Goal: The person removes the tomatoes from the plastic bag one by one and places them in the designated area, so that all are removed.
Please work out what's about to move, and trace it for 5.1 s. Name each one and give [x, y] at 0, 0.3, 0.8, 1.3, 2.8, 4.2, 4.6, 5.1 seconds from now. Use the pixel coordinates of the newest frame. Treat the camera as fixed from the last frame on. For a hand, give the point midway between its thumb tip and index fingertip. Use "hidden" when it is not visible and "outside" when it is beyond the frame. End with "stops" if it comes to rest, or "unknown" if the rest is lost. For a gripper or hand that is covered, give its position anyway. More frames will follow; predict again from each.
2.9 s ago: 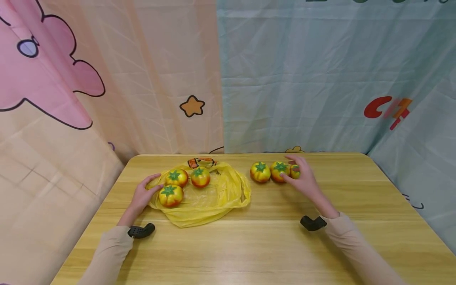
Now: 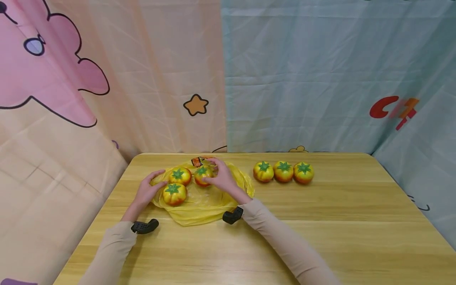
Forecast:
yellow-red tomato: [204, 176] [204, 176] [204, 176] [204, 176] [212, 176] [246, 175] [255, 177] [263, 183]
right hand: [202, 170] [201, 170] [200, 174] [200, 175] [208, 175] [243, 174] [253, 177] [260, 182]

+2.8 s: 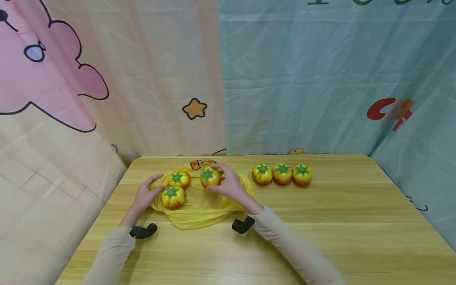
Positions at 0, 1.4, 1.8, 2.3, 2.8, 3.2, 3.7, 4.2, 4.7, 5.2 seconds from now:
yellow-red tomato: [211, 178] [244, 177] [253, 179] [262, 184] [265, 190] stops
right hand: [207, 177] [242, 176] [251, 179] [259, 184] [263, 190] [264, 193] [264, 194] [265, 193] [267, 192] [265, 186]

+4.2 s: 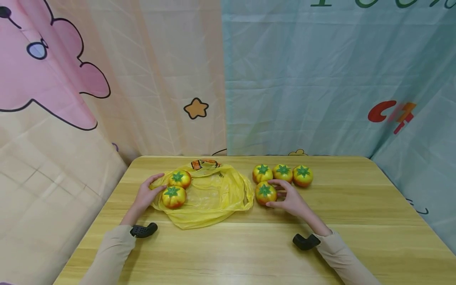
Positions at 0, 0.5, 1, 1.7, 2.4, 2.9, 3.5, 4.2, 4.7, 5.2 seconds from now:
right hand: [266, 194] [268, 193] [266, 187] [245, 181] [218, 181] [201, 184] [188, 188] [177, 193] [175, 195] [175, 196]

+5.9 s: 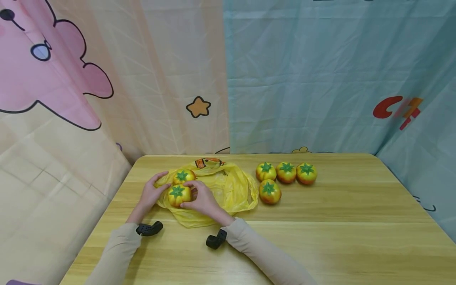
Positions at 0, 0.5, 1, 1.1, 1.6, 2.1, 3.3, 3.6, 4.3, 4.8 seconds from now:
yellow-red tomato: [180, 196] [184, 192] [199, 187] [202, 185] [216, 181] [238, 170] [277, 173] [285, 175] [295, 183] [293, 188]
right hand: [179, 197] [184, 193] [199, 187] [202, 186] [218, 182] [239, 171] [279, 174] [287, 176] [298, 185] [296, 189]

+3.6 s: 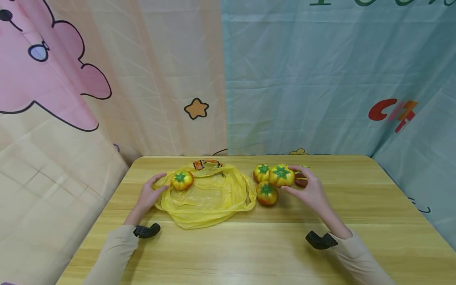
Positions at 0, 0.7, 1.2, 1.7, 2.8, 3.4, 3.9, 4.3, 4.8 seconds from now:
yellow-red tomato: [282, 177] [292, 184] [290, 190] stops
right hand: [285, 178] [295, 186] [293, 190] [292, 193] [295, 192] [294, 187] [286, 182] [274, 181] [258, 179]

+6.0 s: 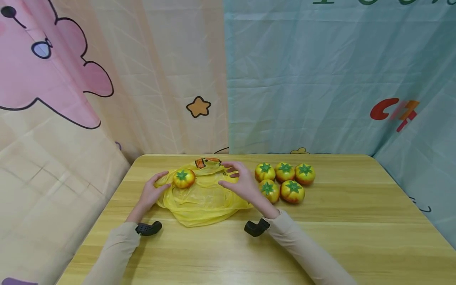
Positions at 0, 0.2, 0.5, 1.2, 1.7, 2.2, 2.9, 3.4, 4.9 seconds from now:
yellow-red tomato: [184, 178] [184, 178] [184, 178] [184, 178] [184, 178] [184, 178] [183, 178] [184, 178] [203, 167]
right hand: [218, 173] [212, 174] [205, 173] [192, 171] [186, 172] [184, 174] [184, 178] [184, 179] [204, 168]

